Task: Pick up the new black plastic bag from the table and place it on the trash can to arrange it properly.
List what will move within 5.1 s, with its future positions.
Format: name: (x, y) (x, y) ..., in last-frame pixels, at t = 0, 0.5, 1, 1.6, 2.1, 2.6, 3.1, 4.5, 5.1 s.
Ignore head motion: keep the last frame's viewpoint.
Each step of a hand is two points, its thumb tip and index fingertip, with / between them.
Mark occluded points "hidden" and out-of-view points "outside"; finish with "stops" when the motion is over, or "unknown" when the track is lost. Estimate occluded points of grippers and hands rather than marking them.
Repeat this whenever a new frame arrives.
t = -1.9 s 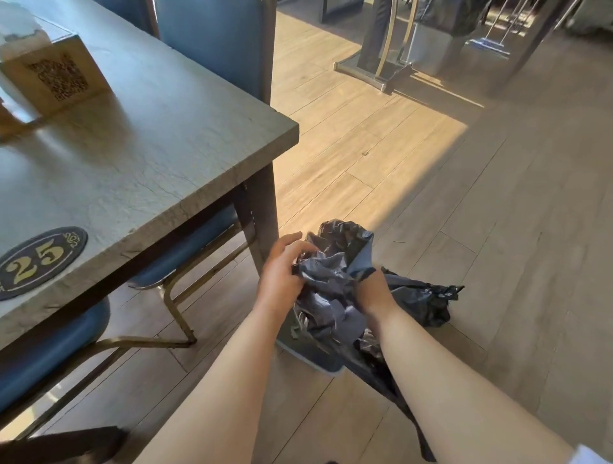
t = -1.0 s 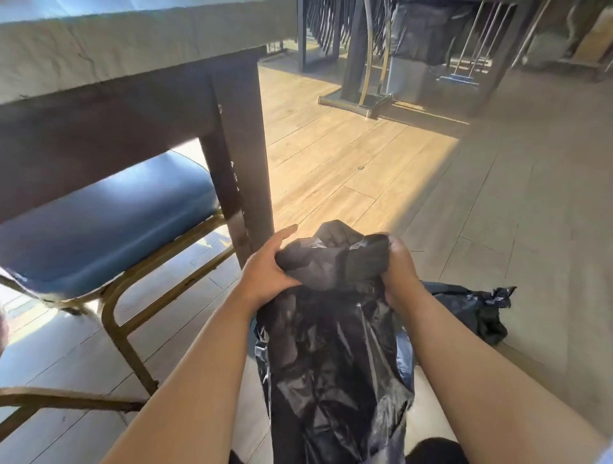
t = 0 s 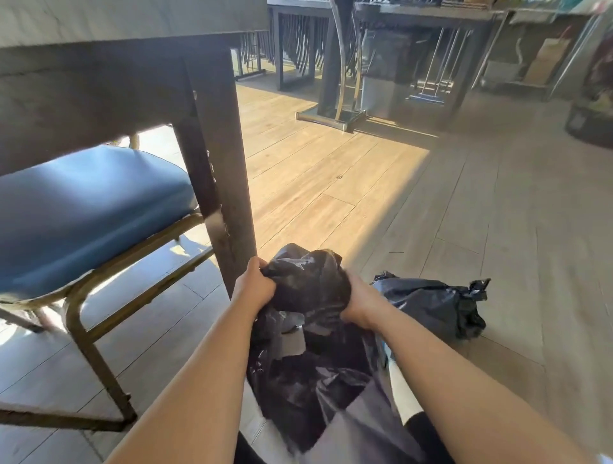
black plastic bin liner: (316, 359) (318, 341) (302, 315) (313, 324) (316, 326) (325, 320) (330, 324) (314, 331) (302, 312)
left hand: (268, 280)/(269, 265) (253, 272)/(251, 260) (241, 256)/(223, 241) (253, 275)/(255, 261) (253, 289)/(256, 273) (250, 285)/(255, 270) (253, 298)/(254, 274) (355, 309)/(361, 284) (301, 347)/(283, 335)
right hand: (336, 309)/(342, 267) (332, 290)/(346, 242) (359, 269)/(334, 259) (344, 265)/(328, 271) (343, 288)/(344, 275) (393, 306)/(392, 300) (410, 323)/(389, 304) (376, 339)/(380, 312) (327, 318)/(327, 316)

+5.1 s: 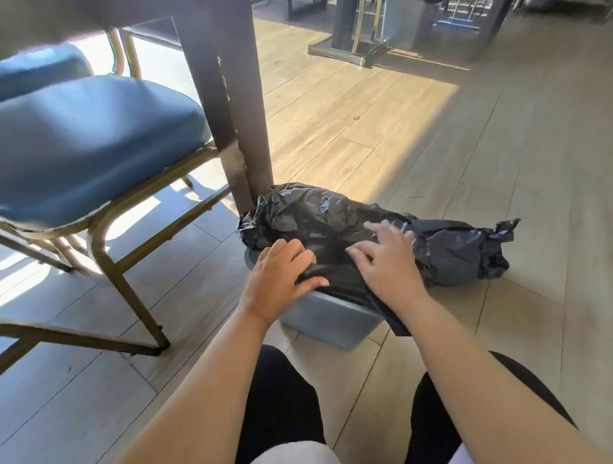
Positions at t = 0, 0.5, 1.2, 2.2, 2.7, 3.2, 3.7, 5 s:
black plastic bin liner: (326, 244) (321, 245) (325, 261) (331, 251) (335, 254) (338, 258) (333, 260) (344, 262)
left hand: (326, 277)/(307, 266) (265, 250)/(264, 259) (238, 276)/(236, 249) (370, 310)/(354, 278) (380, 300)/(353, 285) (382, 276)/(364, 287) (275, 252)/(259, 217) (335, 216)/(343, 189)
right hand: (352, 249)/(351, 249) (314, 297)/(311, 278) (342, 324)/(321, 307) (409, 284)/(380, 309) (420, 304)/(411, 305) (412, 237)/(418, 227) (371, 273)/(372, 216) (317, 286)/(337, 299)

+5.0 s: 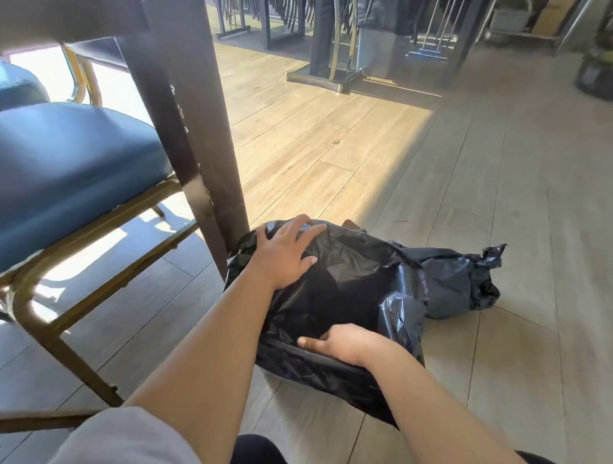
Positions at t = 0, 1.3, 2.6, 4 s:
black plastic bin liner: (328, 306) (332, 322) (312, 322) (301, 330)
left hand: (316, 254)/(324, 223) (323, 242)/(317, 230) (280, 290)/(272, 297) (218, 275)/(209, 280)
right hand: (297, 338)/(321, 348) (392, 247)/(386, 251) (328, 237)/(310, 217) (360, 266)/(361, 257)

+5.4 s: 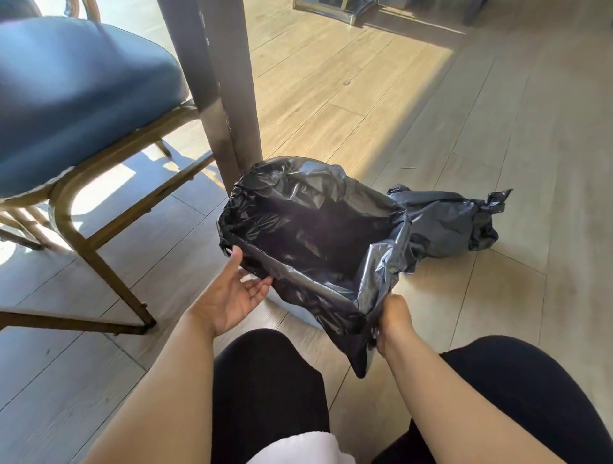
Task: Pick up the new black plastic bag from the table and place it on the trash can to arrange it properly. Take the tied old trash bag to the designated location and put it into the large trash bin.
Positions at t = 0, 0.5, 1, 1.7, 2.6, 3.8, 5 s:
black plastic bin liner: (314, 249) (312, 243) (311, 244) (311, 253) (310, 262) (236, 258) (236, 258)
tied black trash bag: (448, 223) (448, 223) (448, 223) (448, 223) (448, 223) (448, 223) (454, 208)
left hand: (248, 248)/(267, 261) (278, 273)/(280, 272) (257, 296)/(260, 278) (232, 217)/(227, 205) (268, 183)/(269, 162) (547, 7)/(559, 7) (451, 183)/(454, 183)
right hand: (375, 295)/(367, 300) (388, 282)/(373, 296) (388, 286)/(377, 292) (395, 230)/(391, 230) (402, 180)/(388, 204) outside (486, 200)/(491, 195)

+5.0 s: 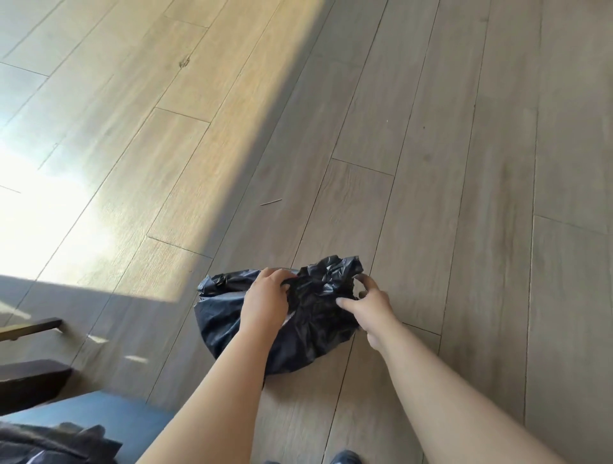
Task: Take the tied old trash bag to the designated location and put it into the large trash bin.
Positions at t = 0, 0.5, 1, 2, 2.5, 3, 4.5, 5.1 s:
tied black trash bag: (292, 319) (281, 269) hidden hidden outside outside outside outside
left hand: (281, 283)/(293, 272) (213, 171)/(255, 153) unknown
right hand: (335, 298)/(351, 273) (377, 200)/(414, 133) unknown

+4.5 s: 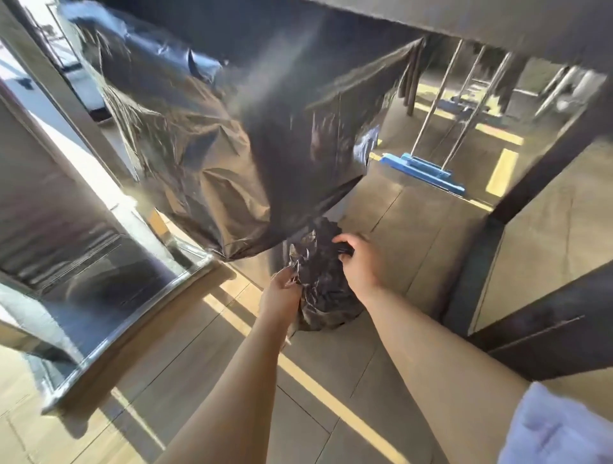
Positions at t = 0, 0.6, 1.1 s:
left hand: (294, 292)/(298, 267) (298, 280)/(292, 268) (287, 285)/(296, 266)
right hand: (344, 259)/(333, 242) (335, 252)/(332, 231) (341, 256)/(346, 233)

